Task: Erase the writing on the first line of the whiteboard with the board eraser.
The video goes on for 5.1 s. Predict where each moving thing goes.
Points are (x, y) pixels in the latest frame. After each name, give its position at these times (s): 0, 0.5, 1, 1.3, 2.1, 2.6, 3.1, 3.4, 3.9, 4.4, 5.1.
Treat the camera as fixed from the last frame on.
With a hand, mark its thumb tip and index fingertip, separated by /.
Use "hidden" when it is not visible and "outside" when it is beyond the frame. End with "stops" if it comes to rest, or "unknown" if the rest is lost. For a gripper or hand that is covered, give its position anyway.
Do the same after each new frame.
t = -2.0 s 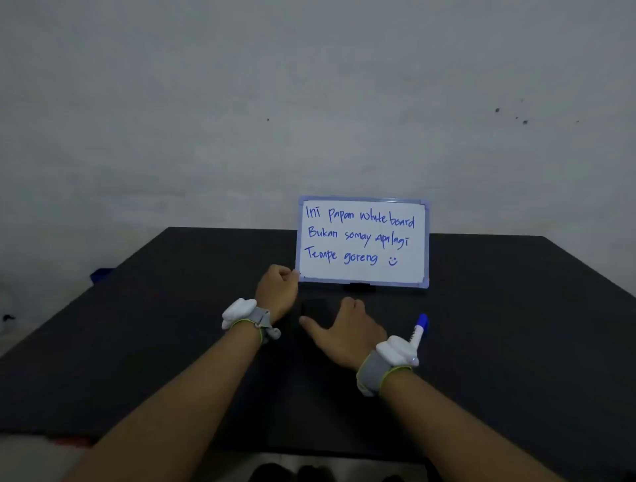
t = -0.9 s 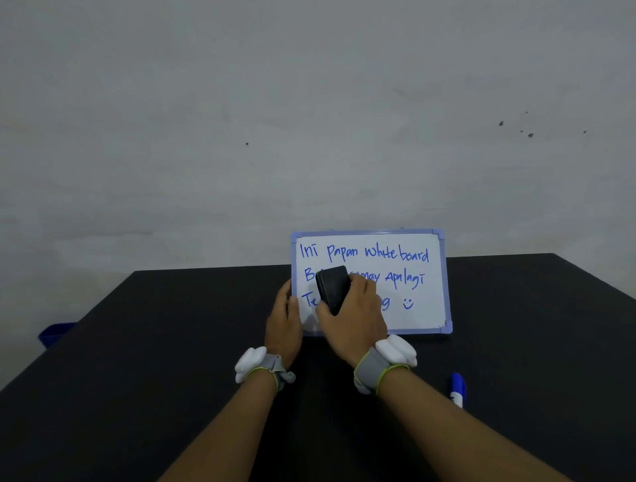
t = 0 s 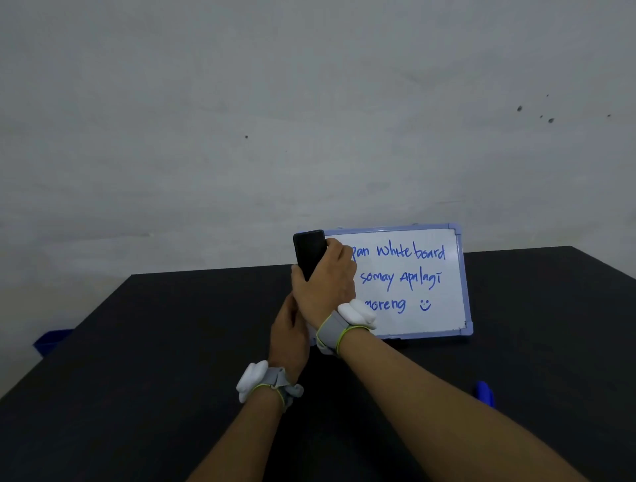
black board eraser: (312, 254) (337, 251) (395, 250) (436, 252) (322, 261) (328, 256) (335, 254) (314, 257) (311, 256) (327, 258) (384, 261)
right hand: (295, 264)/(325, 246) (319, 260)/(350, 248) (377, 258)/(407, 249) (419, 259)/(452, 251) (305, 273)/(335, 247) (311, 267)/(341, 245) (319, 268)/(348, 247) (300, 271)/(328, 247) (296, 268)/(325, 246) (313, 271)/(342, 247) (367, 272)/(397, 252)

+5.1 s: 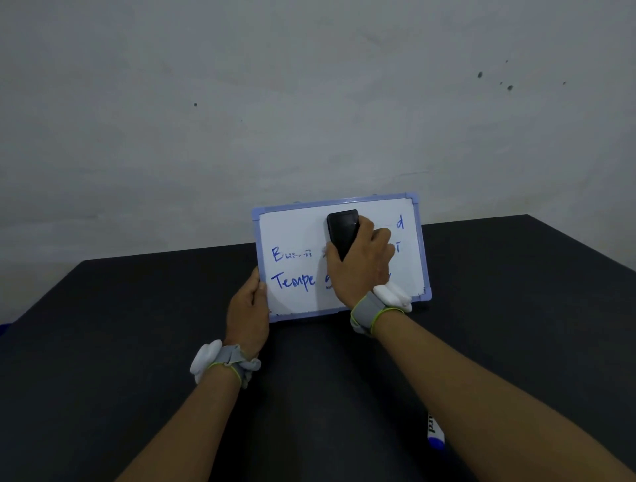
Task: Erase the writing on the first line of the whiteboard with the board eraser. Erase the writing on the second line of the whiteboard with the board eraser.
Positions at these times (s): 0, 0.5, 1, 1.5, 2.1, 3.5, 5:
black board eraser: (345, 234) (404, 235) (345, 225) (399, 222) (412, 238) (304, 262) (283, 263)
left hand: (263, 283)/(263, 260) (263, 284)/(262, 263) (264, 284)/(261, 262) (264, 283)/(260, 263) (263, 283)/(261, 262) (263, 282)/(270, 265) (264, 281)/(275, 268)
right hand: (328, 245)/(358, 225) (386, 240)/(417, 227) (331, 238)/(359, 213) (386, 230)/(415, 214) (396, 245)/(426, 227) (289, 274)/(317, 244) (272, 278)/(292, 244)

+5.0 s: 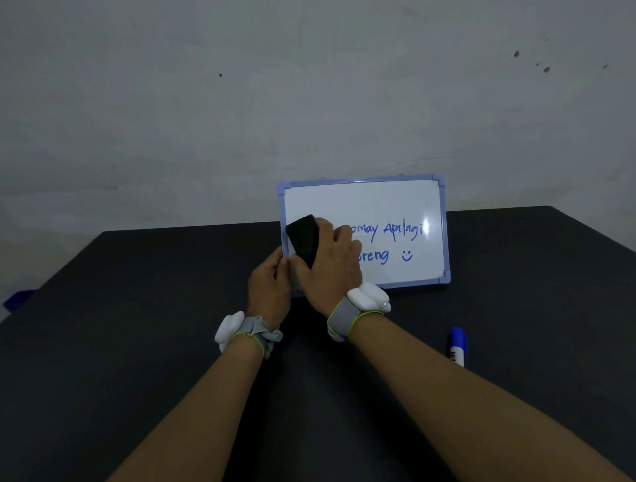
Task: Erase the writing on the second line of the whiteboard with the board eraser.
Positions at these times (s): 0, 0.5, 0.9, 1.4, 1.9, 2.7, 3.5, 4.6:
black board eraser: (306, 240) (323, 236) (355, 235) (348, 238) (406, 238) (411, 240) (408, 242) (432, 240)
right hand: (295, 254)/(317, 222) (311, 249)/(336, 218) (344, 249)/(367, 219) (338, 252)/(360, 218) (393, 249)/(420, 226) (399, 251)/(424, 225) (396, 253)/(422, 227) (417, 249)/(445, 227)

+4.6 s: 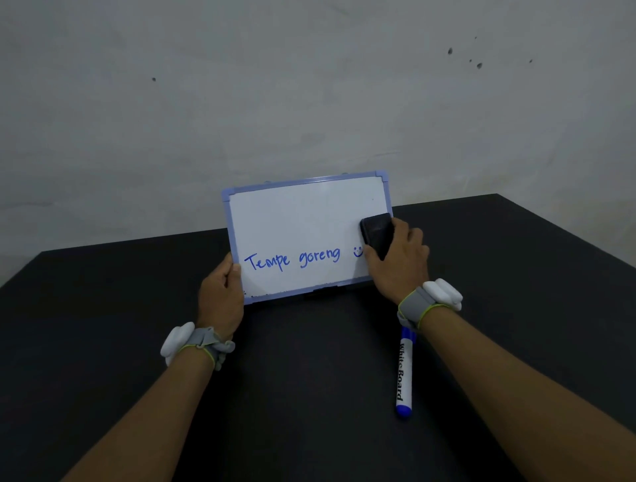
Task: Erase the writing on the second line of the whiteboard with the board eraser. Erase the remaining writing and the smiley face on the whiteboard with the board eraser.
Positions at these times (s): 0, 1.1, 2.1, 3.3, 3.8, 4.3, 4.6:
black board eraser: (380, 236) (387, 253) (266, 265) (255, 272) (302, 268) (359, 262) (266, 264)
right hand: (366, 246)/(392, 222) (374, 259)/(401, 241) (259, 280)/(277, 252) (250, 288)/(266, 258) (295, 283)/(315, 256) (350, 270)/(373, 255) (256, 280)/(276, 250)

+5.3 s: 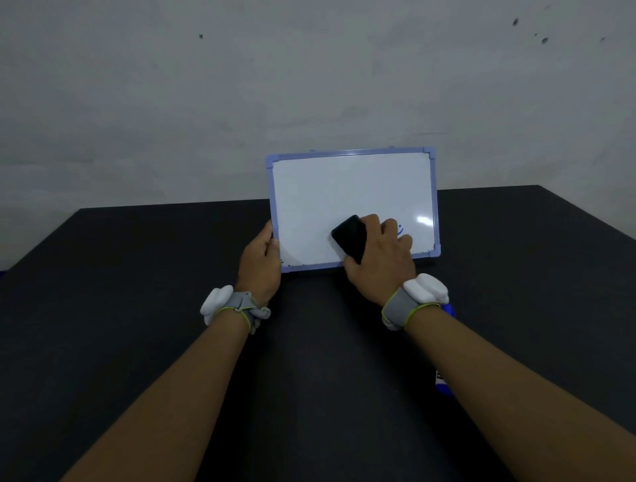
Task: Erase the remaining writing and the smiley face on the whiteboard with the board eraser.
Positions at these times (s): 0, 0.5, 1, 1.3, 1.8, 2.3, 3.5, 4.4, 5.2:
black board eraser: (353, 238) (418, 236) (391, 242) (417, 239) (394, 249) (299, 218) (413, 205) (420, 164) (361, 275)
left hand: (274, 239)/(278, 214) (274, 238)/(280, 214) (275, 238)/(278, 214) (274, 239)/(278, 215) (275, 238)/(278, 215) (279, 237)/(285, 213) (273, 238)/(276, 214) (276, 239)/(277, 218) (272, 240)/(260, 225)
right hand: (350, 255)/(364, 226) (409, 252)/(434, 230) (379, 252)/(406, 232) (401, 243)/(436, 233) (379, 254)/(412, 240) (285, 229)/(312, 207) (393, 212)/(426, 197) (403, 169)/(436, 163) (354, 256)/(374, 250)

